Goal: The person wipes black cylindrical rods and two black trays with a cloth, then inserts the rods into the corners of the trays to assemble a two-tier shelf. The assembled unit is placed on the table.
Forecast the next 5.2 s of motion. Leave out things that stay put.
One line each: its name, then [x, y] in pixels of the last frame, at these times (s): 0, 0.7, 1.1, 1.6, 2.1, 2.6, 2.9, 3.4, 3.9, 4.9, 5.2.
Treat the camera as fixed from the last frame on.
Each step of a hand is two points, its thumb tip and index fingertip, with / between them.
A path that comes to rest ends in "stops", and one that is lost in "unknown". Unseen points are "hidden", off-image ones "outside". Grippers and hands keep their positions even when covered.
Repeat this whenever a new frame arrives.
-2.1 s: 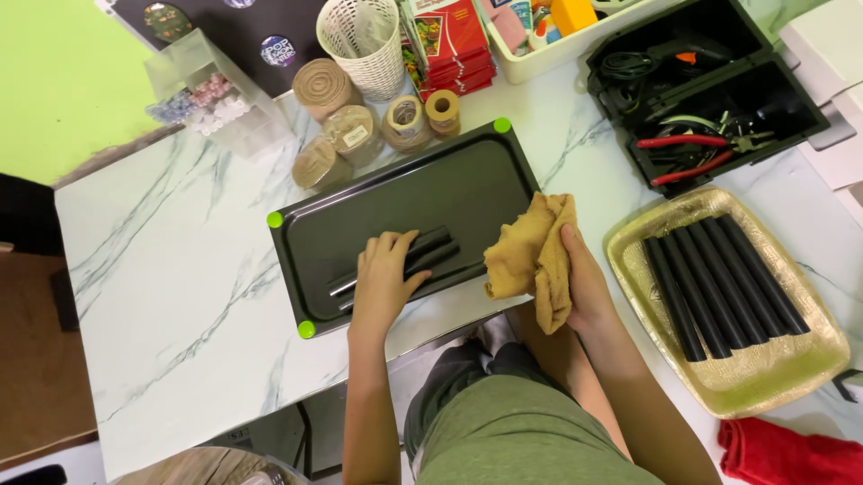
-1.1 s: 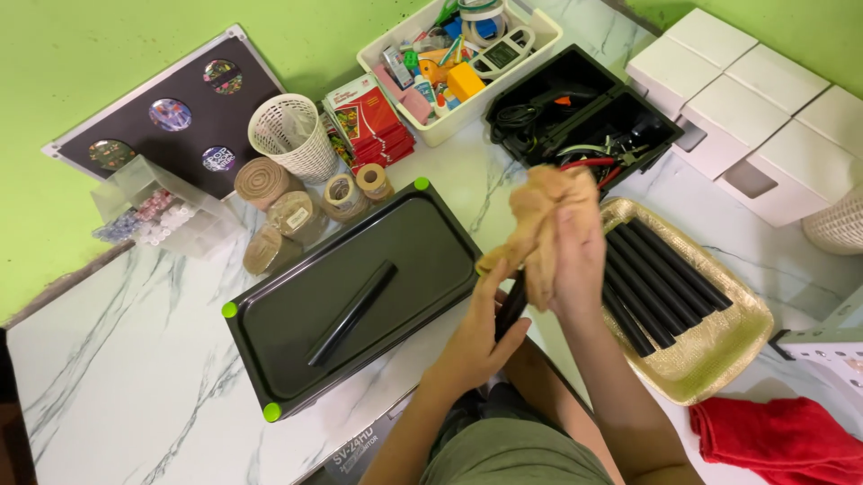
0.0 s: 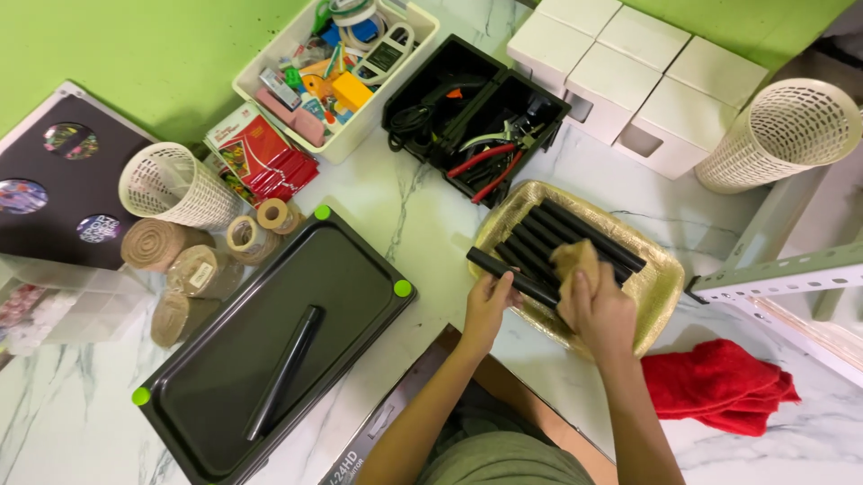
tan cloth: [577, 273] [521, 269] [484, 292] [411, 302] [385, 269] [426, 273] [437, 303] [529, 302] [613, 273] [418, 255] [317, 251]
black cylindrical rod: [514, 276] [509, 274] [532, 287] stops
black cylindrical rod: [285, 372] [285, 372] [285, 372] [303, 355] [381, 338] [419, 326] [444, 247] [507, 263] [522, 276] [526, 251] [526, 251]
left hand: [508, 276]/[515, 272] [508, 297]/[495, 273] [453, 319]/[449, 285] [315, 364]/[301, 338] [398, 333]/[375, 299] [406, 364]/[380, 332] [424, 328]/[395, 293] [508, 275]/[500, 253] [511, 268]/[504, 259] [357, 310]/[347, 285] [348, 315]/[309, 287]
right hand: [578, 274]/[590, 272] [514, 280]/[530, 269] [483, 283]/[483, 265] [434, 265]/[404, 268] [387, 260]/[388, 225] [441, 246]/[425, 236] [442, 292]/[434, 270] [533, 285]/[529, 281] [616, 255]/[634, 260] [419, 255]/[434, 224] [331, 298]/[315, 260]

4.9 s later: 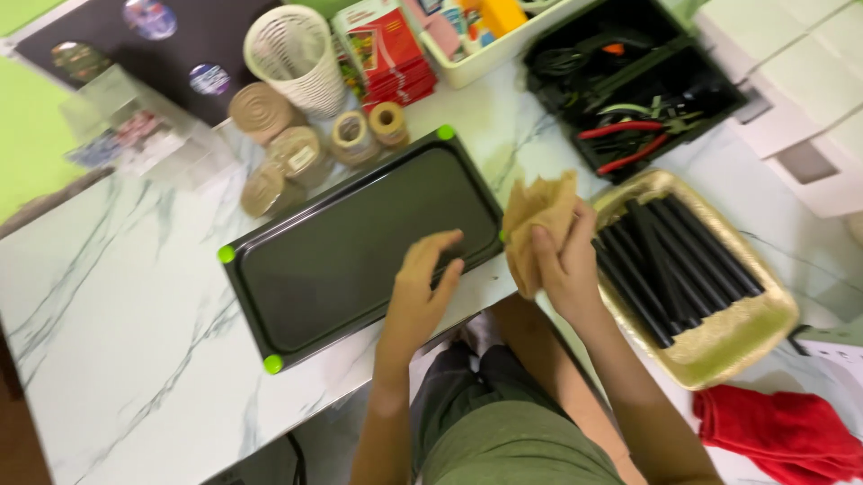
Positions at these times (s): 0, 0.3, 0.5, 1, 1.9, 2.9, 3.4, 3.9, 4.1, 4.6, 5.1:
tan cloth: [535, 226] [421, 186] [427, 175] [417, 153] [436, 206] [202, 238] [235, 280] [234, 285] [253, 313] [295, 317] [312, 275]
left hand: [459, 265]/[455, 235] [432, 262]/[401, 221] [434, 270]/[403, 227] [453, 292]/[403, 232] [367, 288]/[316, 242] [238, 303]/[214, 286] [252, 314]/[215, 289] [187, 337]/[204, 299] [177, 347]/[195, 299] [248, 297]/[233, 279] [277, 290]/[244, 269]
right hand: [540, 227]/[565, 198] [420, 240]/[417, 195] [423, 213]/[425, 173] [440, 176]/[437, 138] [461, 236]/[460, 200] [236, 249]/[219, 226] [258, 319]/[223, 297] [246, 328]/[215, 299] [272, 358]/[242, 323] [323, 335]/[301, 338] [341, 308]/[309, 297]

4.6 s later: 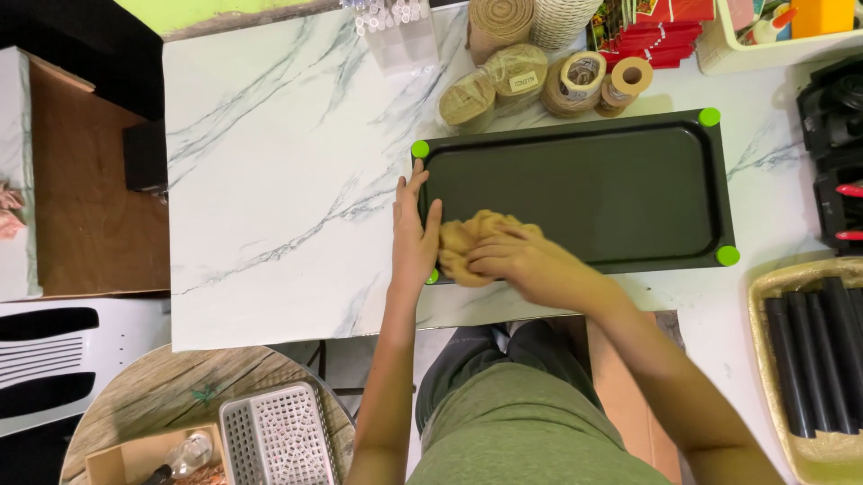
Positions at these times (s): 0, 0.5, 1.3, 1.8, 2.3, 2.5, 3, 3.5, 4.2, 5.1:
tan cloth: [479, 244] [497, 208] [643, 151] [525, 240] [679, 208] [681, 205] [703, 221] [702, 228] [695, 235] [724, 222]
black tray with green corner caps: [573, 199] [573, 199] [573, 199] [573, 199] [573, 199] [563, 215] [572, 215] [574, 220] [566, 223] [557, 207]
left hand: [435, 199]/[425, 173] [468, 207]/[445, 169] [497, 223]/[476, 183] [492, 215]/[467, 169] [466, 217]/[460, 191] [444, 239]/[421, 217] [428, 248]/[416, 230] [441, 261]/[424, 230] [435, 276]/[421, 221] [417, 277]/[398, 222]
right hand: [497, 275]/[475, 267] [505, 254]/[484, 228] [642, 179]/[662, 139] [524, 275]/[504, 250] [677, 245]/[689, 214] [679, 239]/[706, 202] [709, 248]/[724, 208] [702, 257]/[720, 220] [701, 271]/[715, 228] [732, 267]/[745, 216]

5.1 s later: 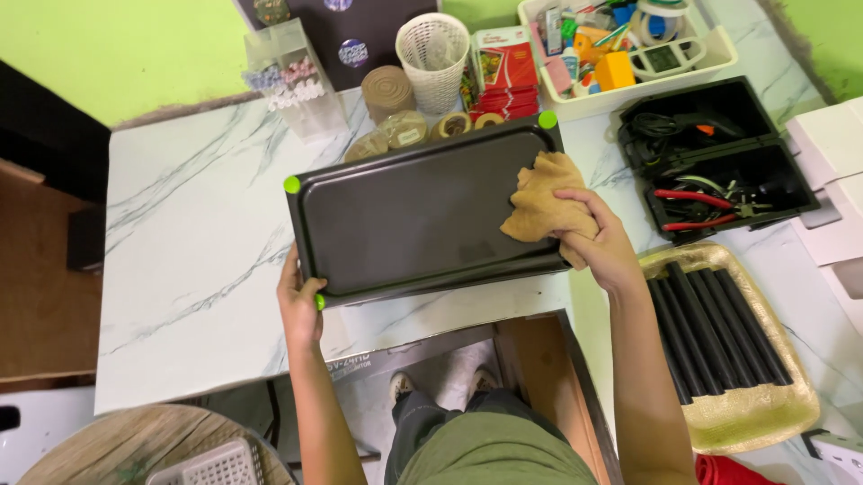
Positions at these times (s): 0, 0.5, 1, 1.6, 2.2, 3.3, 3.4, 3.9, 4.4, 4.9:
tan cloth: [546, 202] [367, 222] [278, 250] [290, 240] [341, 242] [355, 243] [365, 244] [348, 191] [442, 170] [360, 183]
black tray with green corner caps: [431, 212] [287, 257] [232, 287] [242, 274] [211, 275] [193, 264] stops
left hand: [324, 286]/[305, 241] [189, 352]/[161, 331] [141, 377]/[117, 363] [168, 349]/[136, 338] [313, 272]/[312, 249] [312, 236]/[297, 215] [339, 236]/[321, 212] [364, 230]/[328, 206] [368, 235]/[334, 207] [355, 225]/[318, 200]
right hand: [562, 237]/[558, 195] [384, 249]/[370, 216] [292, 265]/[281, 243] [309, 254]/[294, 234] [355, 272]/[335, 243] [370, 283]/[344, 264] [376, 284]/[361, 277] [358, 214]/[343, 188] [447, 190]/[446, 153] [351, 227]/[340, 190]

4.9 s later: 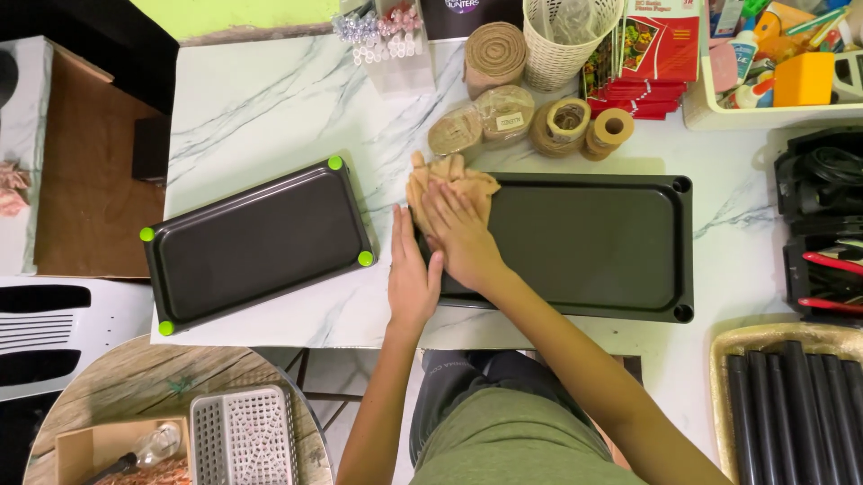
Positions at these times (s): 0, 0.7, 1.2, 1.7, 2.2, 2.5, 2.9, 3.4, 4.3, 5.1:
tan cloth: [450, 190] [528, 221] [460, 249] [616, 256] [557, 263] [624, 299] [635, 218] [626, 156] [709, 293] [698, 299]
left hand: [440, 250]/[401, 210] [438, 263]/[410, 218] [448, 267]/[427, 223] [443, 263]/[431, 230] [537, 293]/[533, 248] [548, 332]/[546, 270] [548, 338]/[547, 313] [551, 334]/[547, 307] [444, 266]/[442, 247] [419, 256]/[404, 240]
right hand: [430, 240]/[426, 196] [522, 260]/[513, 227] [445, 299]/[435, 281] [618, 287]/[611, 262] [547, 303]/[532, 276] [648, 325]/[631, 312] [656, 239]/[655, 213] [652, 173]/[663, 155] [730, 260]/[739, 266] [691, 273]/[696, 294]

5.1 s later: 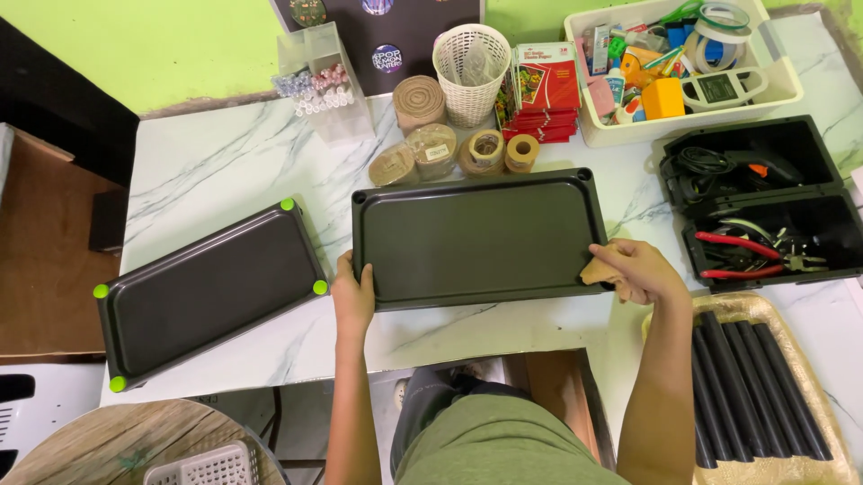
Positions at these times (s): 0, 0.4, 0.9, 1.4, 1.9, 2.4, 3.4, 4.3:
tan cloth: [604, 271] [610, 263] [512, 270] [383, 251] [344, 253] [349, 259] [385, 229] [508, 205]
black tray with corner holes: [480, 240] [472, 228] [355, 255] [249, 256] [232, 215] [244, 213] [226, 212] [226, 212]
left hand: [367, 265]/[352, 251] [351, 267]/[339, 250] [204, 327]/[213, 307] [207, 322]/[225, 310] [206, 260]/[203, 253] [246, 268]/[264, 260] [354, 259]/[368, 247] [368, 257]/[356, 239]
right hand: [593, 249]/[603, 267] [604, 234]/[616, 258] [489, 248]/[484, 242] [361, 234]/[366, 237] [332, 223]/[338, 204] [340, 226]/[337, 215] [366, 253]/[349, 239] [492, 209]/[501, 182]

